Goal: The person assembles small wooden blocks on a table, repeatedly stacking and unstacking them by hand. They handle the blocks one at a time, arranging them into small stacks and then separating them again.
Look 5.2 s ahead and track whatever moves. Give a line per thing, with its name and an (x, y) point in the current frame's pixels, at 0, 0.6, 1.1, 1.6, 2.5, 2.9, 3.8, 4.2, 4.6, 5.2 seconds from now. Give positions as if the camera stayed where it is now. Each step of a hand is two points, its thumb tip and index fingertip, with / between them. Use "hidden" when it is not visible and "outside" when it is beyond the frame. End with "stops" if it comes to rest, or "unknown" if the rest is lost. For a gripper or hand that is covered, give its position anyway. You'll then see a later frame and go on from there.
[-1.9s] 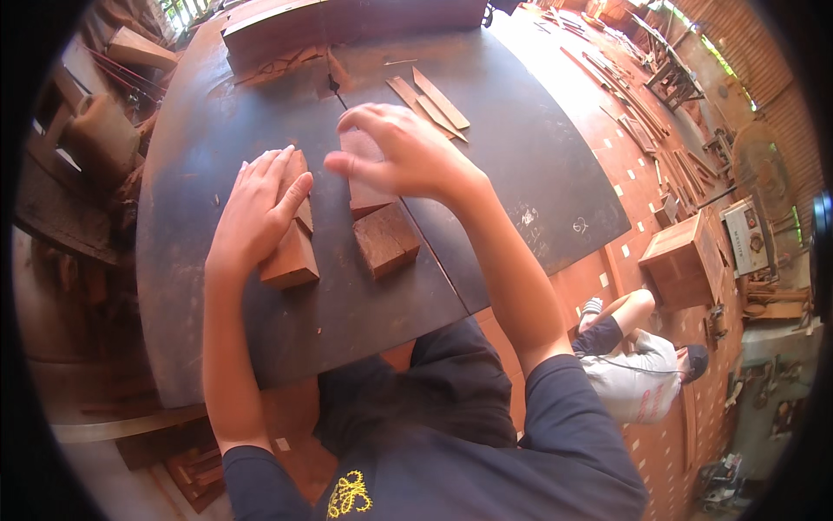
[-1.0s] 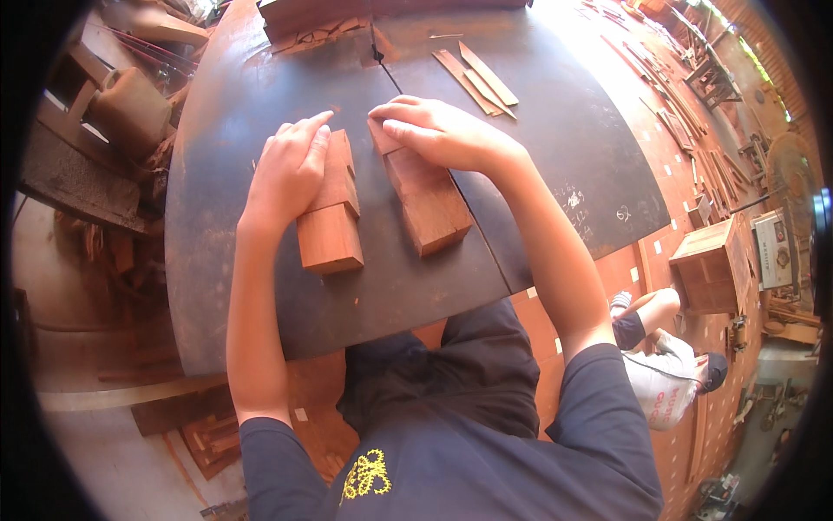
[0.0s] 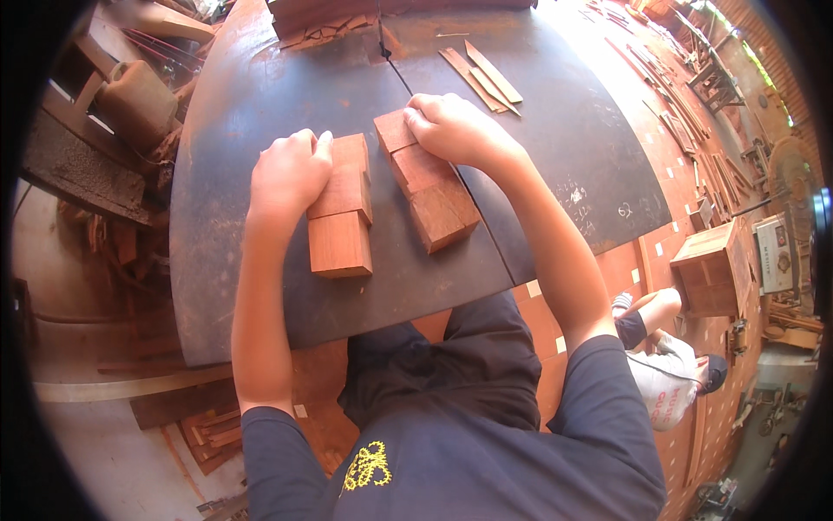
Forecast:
oblong wooden block: (346, 151) (353, 152) (350, 147) (353, 131) (359, 119) stops
wooden cube: (341, 194) (341, 194) (341, 194) (341, 194) (340, 191) (340, 189) (364, 160) (364, 154) (361, 149) (361, 143)
small reddish wooden block: (396, 130) (386, 135) (388, 133) (398, 110) (397, 100) stops
reddish wooden cube: (423, 168) (423, 168) (423, 168) (423, 168) (405, 177) (404, 174) (414, 137) stops
left hand: (323, 137)/(311, 154) (322, 143)/(317, 155) (323, 146)/(317, 150) (331, 141)/(319, 117) (338, 215)/(333, 170) (340, 204)/(330, 174) (365, 172)/(332, 149) (370, 159)/(342, 122) (368, 157)/(341, 107) (367, 157)/(351, 107)
right hand: (411, 114)/(417, 117) (403, 119)/(416, 124) (402, 121)/(417, 127) (404, 104)/(418, 96) (410, 183)/(407, 146) (396, 199)/(397, 147) (402, 145)/(428, 104) (418, 160)/(416, 86) (414, 163)/(415, 81) (409, 166)/(411, 86)

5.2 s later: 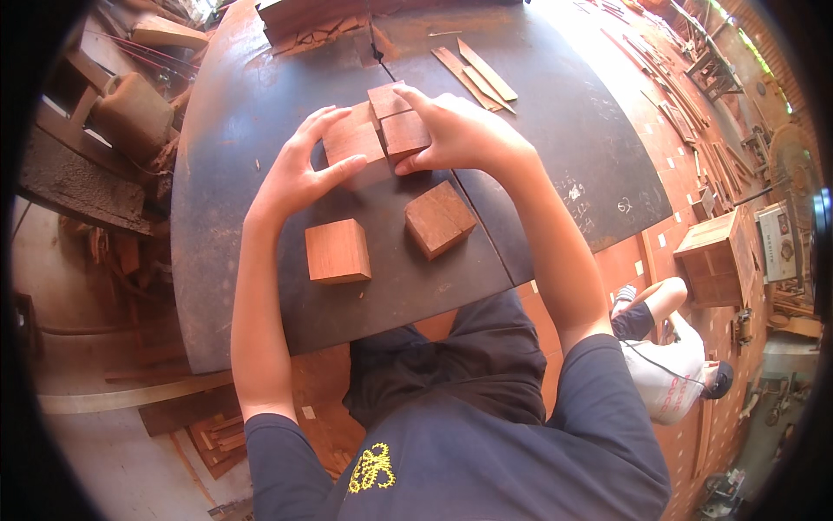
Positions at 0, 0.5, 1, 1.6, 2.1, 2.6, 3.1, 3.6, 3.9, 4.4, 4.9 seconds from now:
wooden cube: (355, 148) (356, 151) (356, 153) (331, 110) (337, 110) (338, 106) (343, 106) (343, 107) (344, 109) (348, 118) (348, 118)
reddish wooden cube: (406, 137) (408, 135) (409, 139) (405, 138) (410, 139) (408, 139) (410, 134) (399, 73) (393, 82) stops
left hand: (362, 162)/(345, 111) (363, 164)/(356, 124) (359, 172)/(347, 125) (341, 128)/(318, 90) (352, 134)/(301, 86) (341, 124)/(295, 85) (349, 128)/(303, 85) (341, 128)/(305, 90) (340, 129)/(309, 92) (316, 135)/(304, 110) (326, 279)/(347, 212)
right hand: (405, 169)/(404, 88) (410, 163)/(405, 91) (424, 157)/(402, 105) (420, 160)/(399, 106) (422, 164)/(397, 111) (424, 159)/(393, 111) (428, 148)/(397, 92) (411, 88)/(422, 34) (399, 92)/(405, 46) (402, 83)/(412, 46) (406, 71)/(411, 54)

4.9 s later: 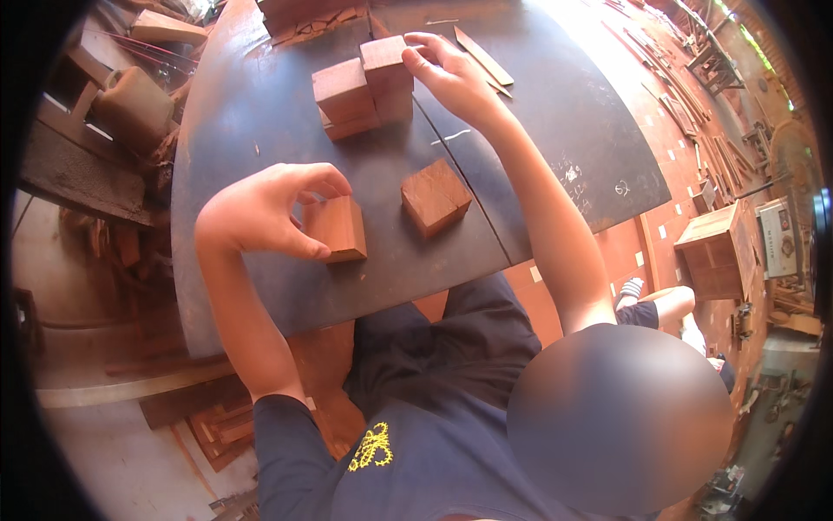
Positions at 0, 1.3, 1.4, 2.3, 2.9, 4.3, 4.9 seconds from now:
light wooden cube: (336, 228) (323, 72) (322, 71) (328, 65) stops
dark cracked wooden cube: (435, 197) (435, 197) (435, 197) (435, 197) (428, 192) (386, 31) (388, 32)
left hand: (323, 257)/(344, 192) (329, 104)/(313, 77) (329, 102)/(316, 77) (335, 98)/(312, 74) stops
right hand: (402, 55)/(408, 40) (389, 75)/(398, 53) (388, 76)/(398, 54) (411, 96)/(421, 79) (443, 210)/(411, 170) (404, 56)/(393, 22) (403, 58)/(393, 22)

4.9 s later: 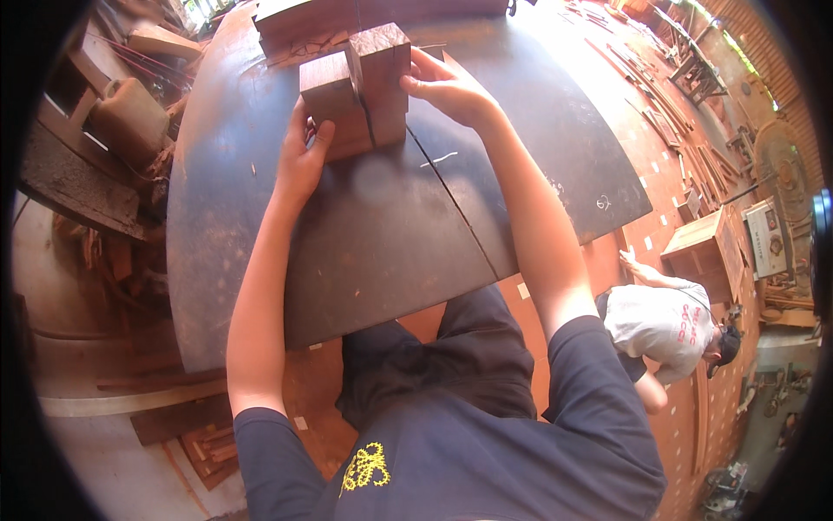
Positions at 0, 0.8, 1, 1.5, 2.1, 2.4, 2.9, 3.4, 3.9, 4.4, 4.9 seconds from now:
dark cracked wooden cube: (381, 57) (375, 55) (377, 54) (390, 40) (357, 129) (356, 128) (372, 134) (386, 166) stops
thin pointed wood strip: (473, 100) (473, 100) (473, 100) (473, 100) (473, 100) (473, 100) (473, 100) (459, 88) (459, 84) (432, 91) (384, 107)
left hand: (332, 122)/(313, 93) (330, 122)/(309, 95) (330, 119)/(315, 95) (311, 118)/(271, 83) (361, 144)/(345, 101) (357, 143)/(345, 105) (378, 146)/(350, 110) (392, 187)/(374, 142) (393, 186)/(373, 139) (394, 185)/(377, 137) (400, 192)/(377, 142)
right hand: (395, 83)/(386, 47) (392, 86)/(383, 53) (391, 82)/(386, 51) (394, 56)/(397, 29) (364, 131)/(389, 122) (362, 132)/(383, 126) (438, 47)/(409, 61) (447, 103)/(470, 95) (463, 91)/(472, 91) (487, 23)/(480, 23) (384, 111)/(372, 104)

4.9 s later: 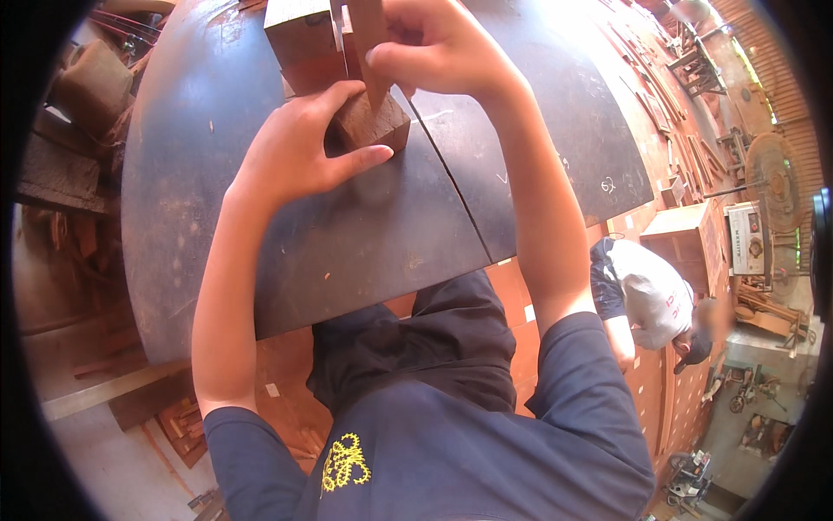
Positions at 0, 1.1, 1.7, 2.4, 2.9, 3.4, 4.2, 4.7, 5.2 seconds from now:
thin pointed wood strip: (371, 46) (377, 42) (378, 38) (386, 38) (391, 44) (403, 44) (445, 39) (400, 31) (409, 50)
right hand: (370, 51)/(355, 42) (375, 34)/(362, 27) (366, 59)/(363, 43) (377, 55)/(365, 44) (383, 52)/(375, 44) (395, 43)/(384, 38) (439, 13)/(434, 5) (409, 42)/(408, 37) (405, 51)/(396, 45)

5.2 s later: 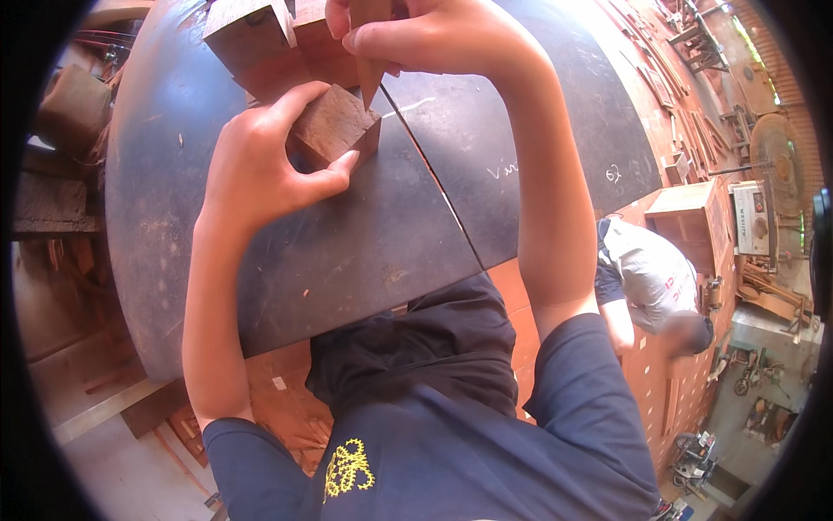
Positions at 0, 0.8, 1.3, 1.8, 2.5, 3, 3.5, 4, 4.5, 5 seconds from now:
dark cracked wooden cube: (338, 126) (330, 128) (326, 121) (325, 126) (318, 120) stops
thin pointed wood strip: (371, 39) (372, 16) (345, 20) (339, 25) (322, 13) (367, 39) (384, 37) (379, 29) (376, 28) (382, 23)
left hand: (345, 159)/(326, 91) (327, 138)/(309, 89) (308, 113)/(305, 86) (312, 119)/(306, 88) (297, 109)/(301, 91) (294, 106)/(301, 94) (297, 108)/(300, 99) (309, 110)/(296, 101) (297, 111)/(284, 111) (296, 110)/(282, 116)
right hand: (364, 42)/(356, 35) (360, 24)/(352, 7) (328, 37)/(322, 24) (326, 46)/(312, 29) (297, 53)/(296, 35) (328, 79)/(323, 70) (343, 82)/(333, 74) (322, 65)/(321, 48) (320, 46)/(318, 48) (337, 36)/(322, 44)

